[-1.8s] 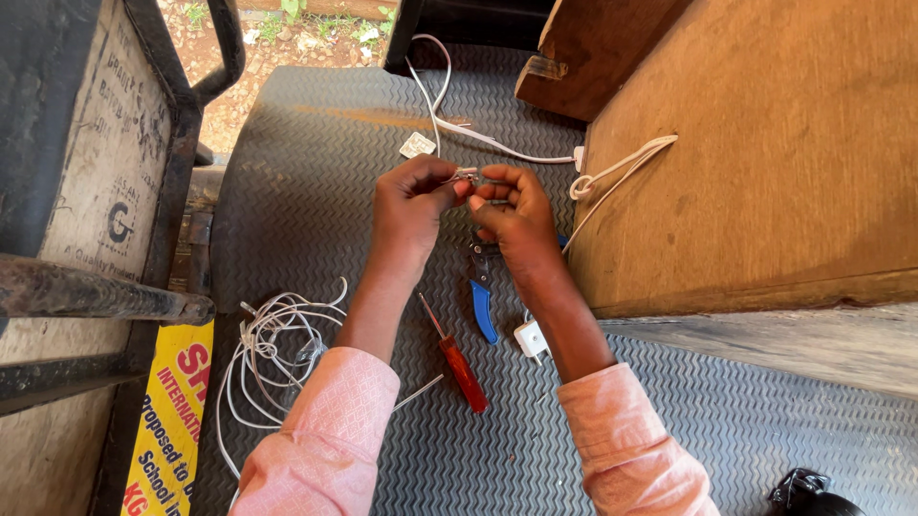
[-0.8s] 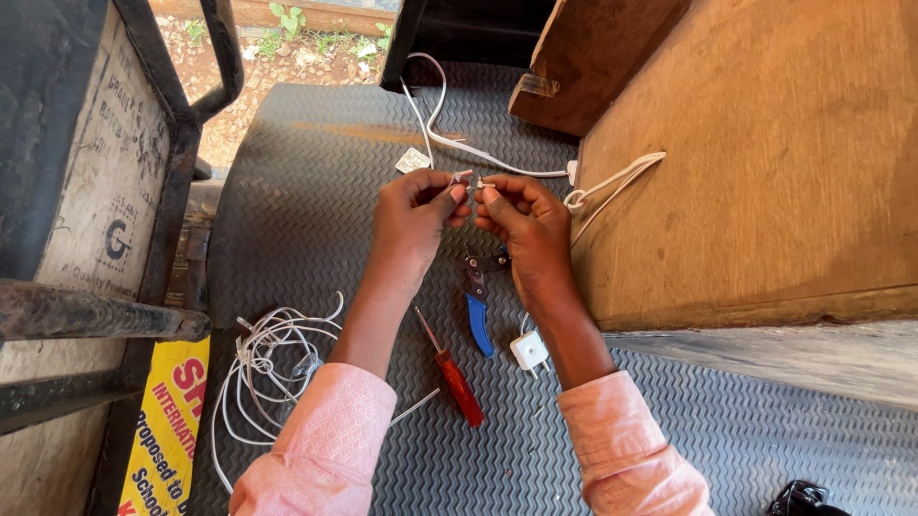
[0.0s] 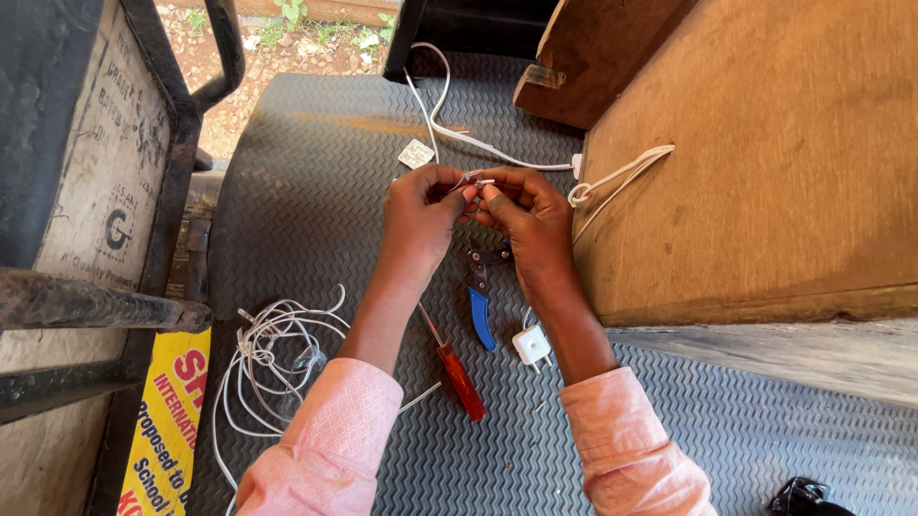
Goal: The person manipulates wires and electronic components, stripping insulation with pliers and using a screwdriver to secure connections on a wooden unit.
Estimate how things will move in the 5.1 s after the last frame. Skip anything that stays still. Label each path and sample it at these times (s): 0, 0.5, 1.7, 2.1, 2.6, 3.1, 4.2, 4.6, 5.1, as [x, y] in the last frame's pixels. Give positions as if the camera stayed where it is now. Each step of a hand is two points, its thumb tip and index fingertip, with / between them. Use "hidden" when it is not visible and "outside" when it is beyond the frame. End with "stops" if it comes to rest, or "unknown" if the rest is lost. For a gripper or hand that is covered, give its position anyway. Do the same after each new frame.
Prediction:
red-handled screwdriver: [452, 368] [452, 368] [452, 368] [496, 270] [504, 254] [492, 255] [498, 266] [496, 260] [485, 253]
white electrical cord: [429, 123] [426, 122] [419, 108] [420, 83] [427, 114] [422, 119] [424, 125] [424, 123] [415, 120]
small metal plug pin: [485, 182] [476, 188] [456, 168] [457, 168] [457, 168] [454, 170] [459, 183] [458, 185] [450, 186]
left hand: [469, 187]/[471, 182] [465, 178]/[474, 183] [446, 177]/[449, 178] [437, 166]/[443, 163] [441, 175]/[449, 175] [442, 176]/[450, 178] [448, 187]/[453, 189] [445, 188]/[451, 190] [438, 191]/[443, 193]
right hand: [491, 188]/[484, 177] [491, 190]/[486, 178] [446, 306]/[468, 293] [488, 295]/[499, 281] [496, 266]/[508, 244] [490, 264]/[503, 251] [503, 262]/[491, 277] [500, 267]/[496, 273] [496, 262]/[486, 279]

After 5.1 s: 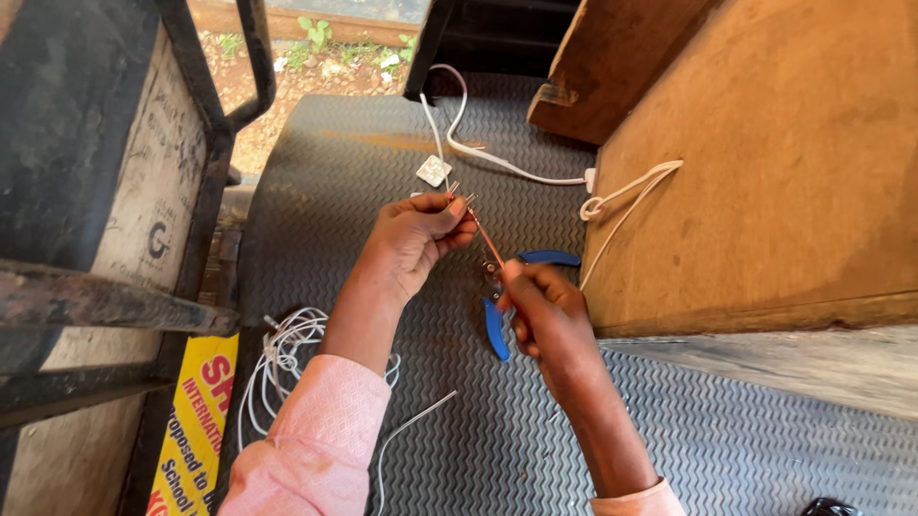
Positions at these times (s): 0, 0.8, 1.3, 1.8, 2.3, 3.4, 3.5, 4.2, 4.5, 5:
red-handled screwdriver: [502, 264] [499, 280] [500, 273] [527, 260] [504, 268] [509, 266] [509, 266] [506, 273] [498, 278] [497, 299]
white electrical cord: [436, 138] [436, 139] [440, 135] [437, 136] [434, 138] [440, 140] [441, 140] [442, 139] [444, 142] [440, 179]
left hand: [457, 204]/[462, 206] [454, 206]/[458, 208] [453, 201]/[458, 205] [450, 190]/[464, 195] [454, 185]/[462, 203] [457, 188]/[467, 200] [457, 187]/[467, 199] [465, 193]/[471, 207] [466, 196]/[471, 210] [462, 213]/[471, 228]
right hand: [513, 273]/[504, 289] [490, 284]/[506, 281] [500, 278]/[504, 287] [513, 266]/[522, 263] [495, 275]/[511, 260] [500, 271]/[513, 257] [499, 270]/[513, 258] [504, 271]/[508, 277] [512, 263]/[493, 283] [492, 290]/[498, 295]

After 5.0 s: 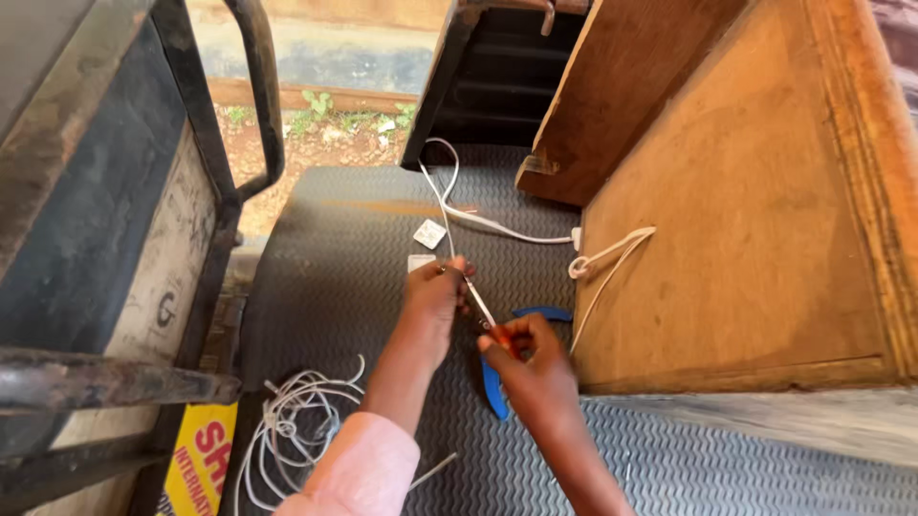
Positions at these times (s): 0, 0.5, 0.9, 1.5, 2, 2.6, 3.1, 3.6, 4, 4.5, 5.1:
red-handled screwdriver: [495, 328] [493, 306] [453, 420] stops
white square plug casing half: [429, 234] [429, 234] [429, 234] [414, 213] [437, 211] [456, 229] [480, 241] [451, 276] [436, 296] [417, 298] [397, 297]
white electrical cord: [442, 208] [447, 170] [398, 140] [416, 155] [410, 148] [414, 160] [433, 163] [409, 184] [422, 191] [423, 190] [414, 190]
left hand: [462, 241]/[470, 257] [447, 229]/[453, 236] [371, 112]/[377, 113] [413, 171]/[400, 164] [419, 187]/[413, 180] [422, 202]/[418, 197] [458, 226]/[453, 220] [415, 238]/[394, 235] [429, 267]/[438, 262] [413, 275]/[427, 269] [413, 281]/[407, 258]
right hand: [490, 320]/[495, 324] [480, 319]/[485, 323] [456, 303]/[466, 305] [420, 212]/[434, 198] [444, 216]/[443, 196] [456, 206]/[450, 200] [471, 222]/[478, 211] [449, 245]/[448, 237] [455, 269]/[454, 268] [441, 270]/[430, 259] [455, 275]/[453, 261]

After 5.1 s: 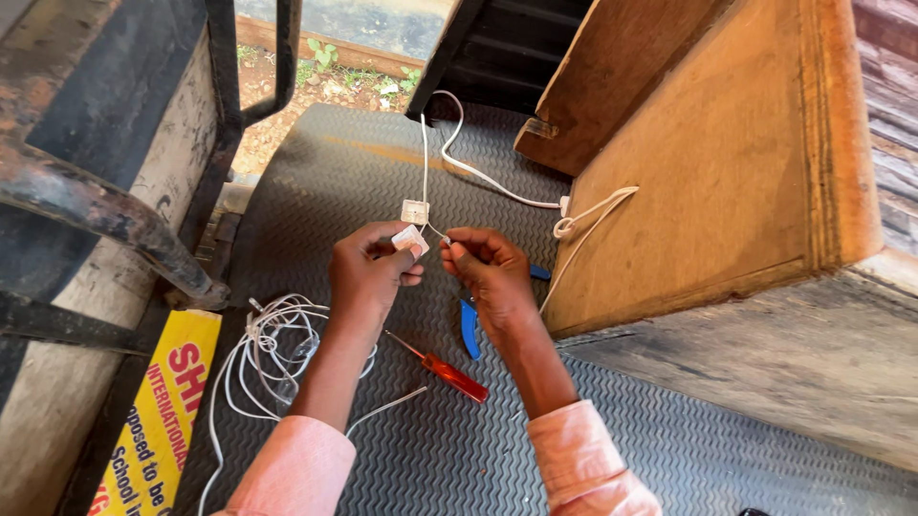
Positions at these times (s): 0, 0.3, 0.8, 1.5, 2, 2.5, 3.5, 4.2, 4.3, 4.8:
white square plug casing half: [410, 241] [428, 244] [448, 243] [467, 258] [483, 244] [490, 251] [481, 252] stops
white electrical cord: [426, 172] [440, 182] [447, 175] [447, 185] [452, 167] [453, 170] [453, 177] stops
left hand: [419, 249]/[415, 230] [437, 250]/[434, 233] [456, 248]/[446, 237] [471, 255]/[461, 250] [478, 258]/[486, 236] [479, 269]/[483, 233] [475, 251]/[475, 238] stops
right hand: [456, 249]/[455, 237] [458, 254]/[462, 240] [463, 254]/[465, 249] [482, 259]/[481, 261] [492, 262]/[496, 264] [486, 262]/[495, 269] [489, 255]/[491, 252] stops

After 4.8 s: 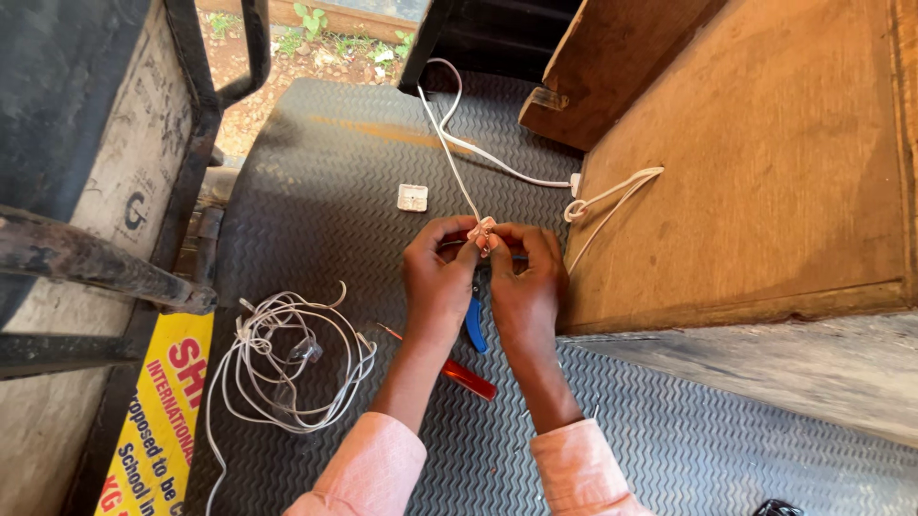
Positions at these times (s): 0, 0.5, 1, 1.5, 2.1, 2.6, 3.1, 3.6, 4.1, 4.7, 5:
white square plug casing half: [483, 235] [482, 236] [481, 237] [485, 226] [477, 220] [485, 212] [517, 193] [516, 178] [517, 177] [512, 134] [495, 131]
white electrical cord: [446, 152] [451, 151] [441, 153] [445, 148] [438, 146] [441, 137] [454, 130] [438, 113] [436, 109] [425, 68] [435, 75]
left hand: [478, 236]/[477, 223] [468, 236]/[471, 219] [468, 237]/[469, 223] [472, 240]/[477, 224] [465, 227]/[464, 208] [476, 223]/[460, 209] [486, 202]/[487, 180] [498, 176]/[492, 176] [497, 179]/[493, 180] [487, 133]/[482, 138] outside
right hand: [495, 239]/[500, 232] [493, 231]/[499, 226] [485, 234]/[491, 227] [492, 235]/[496, 228] [495, 219]/[500, 217] [496, 218]/[495, 215] [514, 183]/[510, 187] [517, 173]/[526, 175] [513, 177]/[520, 178] [502, 132]/[509, 134] outside

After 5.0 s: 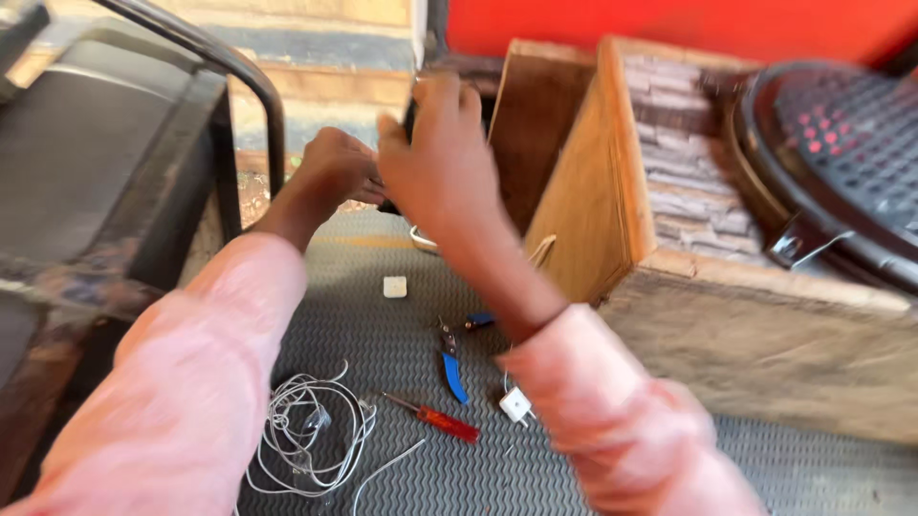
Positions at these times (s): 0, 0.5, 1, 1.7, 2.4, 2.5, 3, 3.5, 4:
white square plug casing half: [444, 242] [427, 240] [411, 238] [413, 267] [407, 268] [408, 268] [399, 281] [400, 292] [400, 294]
white square plug casing half: [394, 287] [394, 287] [394, 287] [407, 260] [405, 263] [406, 264] [397, 278] [398, 289] [398, 291]
white electrical cord: [398, 214] [410, 217] [422, 220] [400, 233] [394, 234] [395, 233] [401, 239] stops
left hand: [384, 167]/[385, 171] [380, 202]/[373, 208] [395, 229]/[395, 237] [402, 263]/[406, 263] [401, 260]/[408, 256] [400, 261]/[407, 256] [392, 272]/[396, 265] [391, 280]/[397, 275] [393, 280]/[397, 278]
right hand: [385, 123]/[426, 95] [354, 234]/[366, 218] [398, 307]/[391, 294] [412, 278]/[415, 251] [410, 269]/[410, 254] [411, 266]/[410, 253] [415, 292]/[417, 285] [408, 287]/[412, 284] [398, 290]/[402, 284]

